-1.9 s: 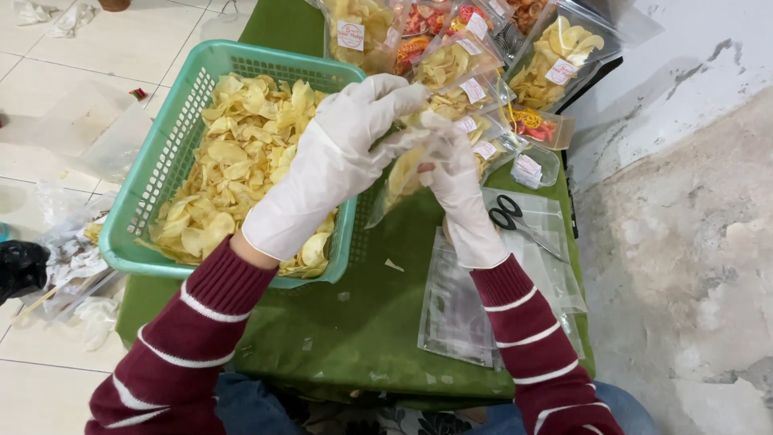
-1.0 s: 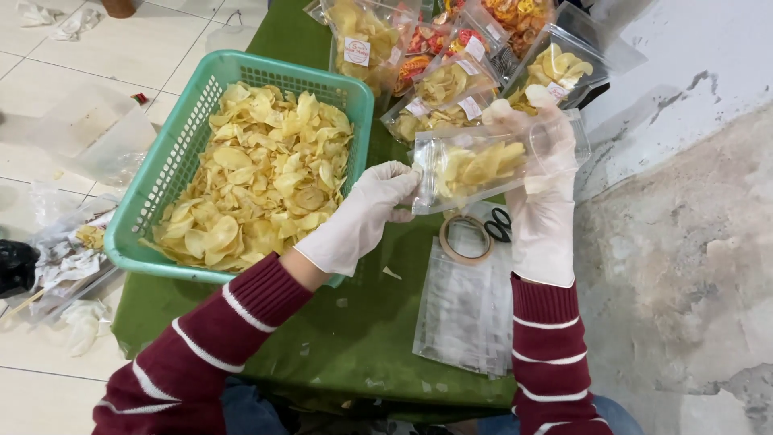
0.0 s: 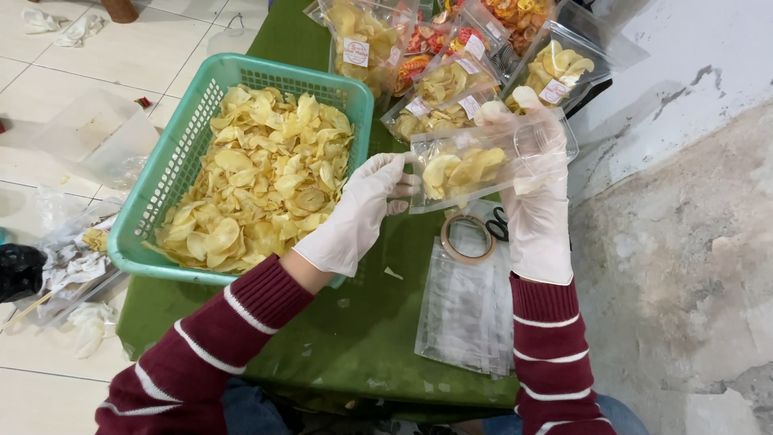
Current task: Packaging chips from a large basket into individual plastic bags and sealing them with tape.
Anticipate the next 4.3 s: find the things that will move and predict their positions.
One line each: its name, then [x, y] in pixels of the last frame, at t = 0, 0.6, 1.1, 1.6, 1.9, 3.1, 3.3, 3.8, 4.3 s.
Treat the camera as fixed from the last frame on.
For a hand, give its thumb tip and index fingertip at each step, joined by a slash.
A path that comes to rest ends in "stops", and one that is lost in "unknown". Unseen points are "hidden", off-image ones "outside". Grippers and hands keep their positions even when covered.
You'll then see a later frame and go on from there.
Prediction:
clear plastic bag partly filled with chips: [483, 166] [481, 165] [481, 166] [483, 167] [482, 167] [477, 172] [466, 168] [456, 165] [463, 158]
left hand: [404, 156]/[412, 163] [400, 150]/[409, 161] [397, 148]/[410, 160] [401, 152]/[411, 164] [403, 152]/[408, 165] [414, 160]/[404, 176] [400, 156]/[394, 172] [390, 160]/[389, 169] [384, 148]/[388, 161]
right hand: [501, 151]/[532, 97] [499, 146]/[528, 96] [497, 148]/[524, 99] [502, 145]/[529, 99] [495, 149]/[528, 99] [525, 149]/[547, 94] [535, 111]/[551, 82] [493, 153]/[501, 144] [523, 148]/[534, 128]

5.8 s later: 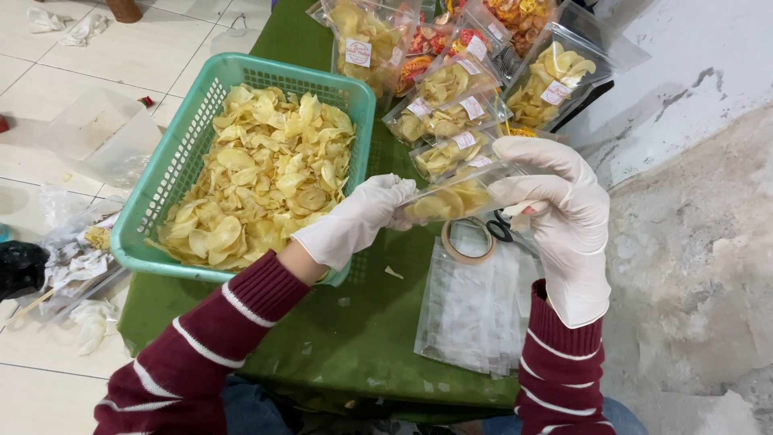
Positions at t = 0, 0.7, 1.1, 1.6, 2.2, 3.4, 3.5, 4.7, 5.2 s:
clear plastic bag partly filled with chips: [459, 197] [468, 166] [460, 171] [455, 164] [459, 168] [463, 210] [448, 185] [410, 196] [422, 180]
left hand: [416, 182]/[415, 195] [406, 156]/[421, 174] [406, 151]/[404, 172] [395, 155]/[395, 168] [387, 138]/[412, 174] [415, 158]/[420, 179] [426, 151]/[434, 160] [410, 180]/[409, 171] [309, 164]/[297, 127]
right hand: [510, 194]/[512, 163] [521, 148]/[517, 150] [524, 152]/[516, 155] [517, 146]/[508, 155] [525, 152]/[516, 153] [506, 175]/[507, 180] [482, 170]/[486, 175] [428, 177]/[432, 189] [447, 165]/[450, 174]

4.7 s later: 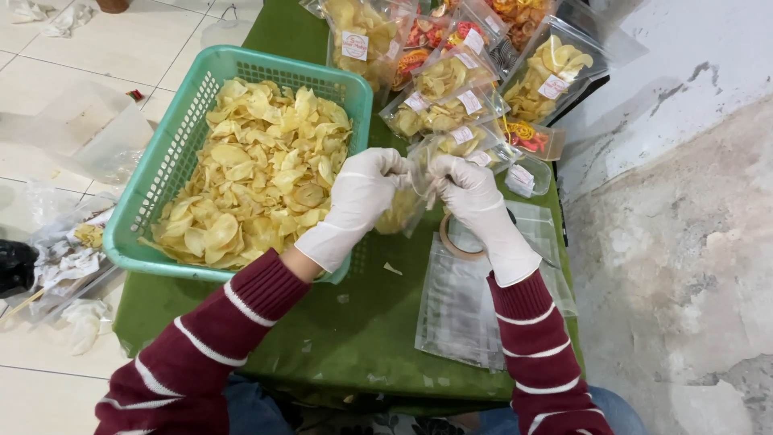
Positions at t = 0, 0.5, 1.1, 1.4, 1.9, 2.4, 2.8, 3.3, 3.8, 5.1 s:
clear plastic bag partly filled with chips: [408, 193] [421, 177] stops
handful of yellow chips: hidden hidden hidden [363, 109] [442, 134] hidden hidden hidden hidden hidden
left hand: [409, 177]/[407, 168] [306, 161]/[293, 124] [313, 150]/[305, 142] [369, 109]/[368, 95] [443, 129]/[441, 123] [451, 134]/[461, 117] [319, 196]/[318, 170] [310, 192]/[311, 170] [321, 170]/[310, 121] [310, 121]/[299, 115]
right hand: [427, 174]/[431, 186] [445, 162]/[449, 170] [448, 160]/[450, 168] [458, 162]/[448, 157] [458, 164]/[454, 164] [454, 159]/[449, 166] [450, 159]/[446, 163] [451, 159]/[449, 162] [447, 159]/[448, 165] [449, 166]/[446, 172]

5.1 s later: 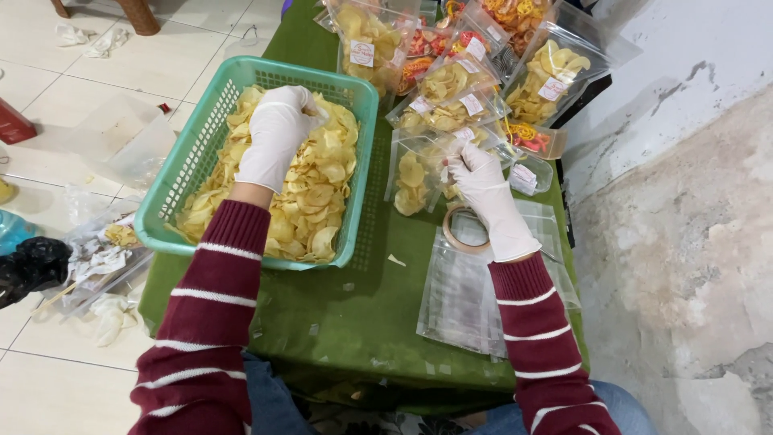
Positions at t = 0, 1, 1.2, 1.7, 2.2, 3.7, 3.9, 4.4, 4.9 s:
handful of yellow chips: [314, 112] [429, 136] hidden hidden hidden hidden hidden hidden hidden
left hand: [320, 124]/[311, 118] [432, 131]/[434, 134] [427, 134]/[438, 127] [418, 121]/[423, 116] [294, 176]/[285, 130] [451, 114]/[443, 108] [446, 123]/[444, 114] [441, 132]/[441, 121] [423, 136]/[429, 139]

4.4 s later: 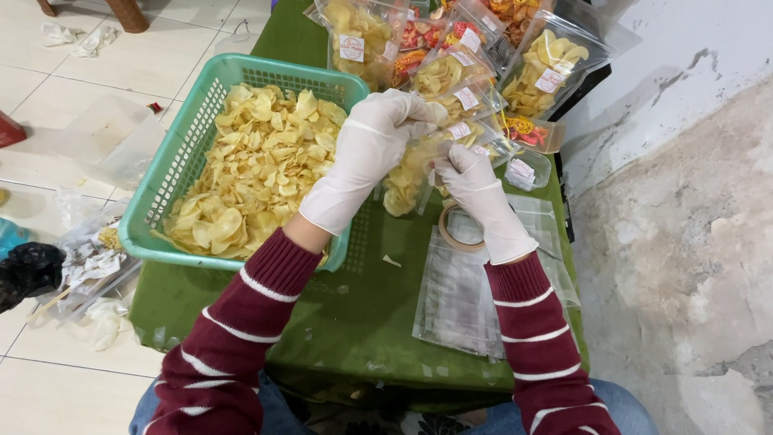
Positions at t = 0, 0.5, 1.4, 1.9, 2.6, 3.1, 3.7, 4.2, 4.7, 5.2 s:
left hand: [433, 128]/[433, 117] [415, 132]/[420, 135] [401, 128]/[414, 133] [404, 130]/[398, 120] [399, 87]/[402, 55] [404, 116]/[400, 99] [403, 125]/[386, 114] [378, 113]/[366, 102] [383, 148]/[379, 141] [391, 134]/[388, 130]
right hand: [432, 162]/[428, 163] [435, 162]/[430, 165] [434, 163]/[427, 165] [453, 146]/[445, 151] [448, 157]/[439, 158] [428, 152]/[430, 150] [442, 162]/[441, 167] [444, 160]/[445, 173] [437, 155]/[438, 150] [454, 145]/[453, 143]

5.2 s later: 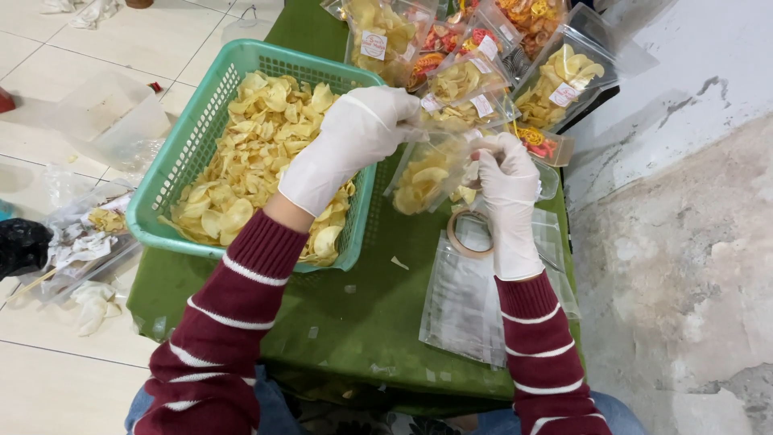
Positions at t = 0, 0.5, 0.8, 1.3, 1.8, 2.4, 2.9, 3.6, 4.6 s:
clear plastic bag partly filled with chips: [431, 170] [440, 157] [435, 172] [437, 169] [429, 170] [427, 165] [423, 174] stops
handful of yellow chips: hidden hidden hidden hidden hidden hidden [294, 114] [413, 106] [445, 148]
left hand: [417, 135]/[414, 131] [423, 122]/[419, 126] [409, 135]/[404, 142] [391, 148]/[387, 145] [294, 151]/[293, 126] [284, 183]/[294, 142] [286, 128]/[289, 106] [391, 115]/[402, 103] [436, 143]/[439, 142]
right hand: [477, 151]/[477, 149] [486, 151]/[488, 154] [473, 152]/[468, 156] [480, 148]/[472, 155] [472, 153]/[477, 156] [480, 153]/[474, 152] [468, 164]/[454, 159] [470, 162]/[457, 165] [462, 159]/[455, 169]

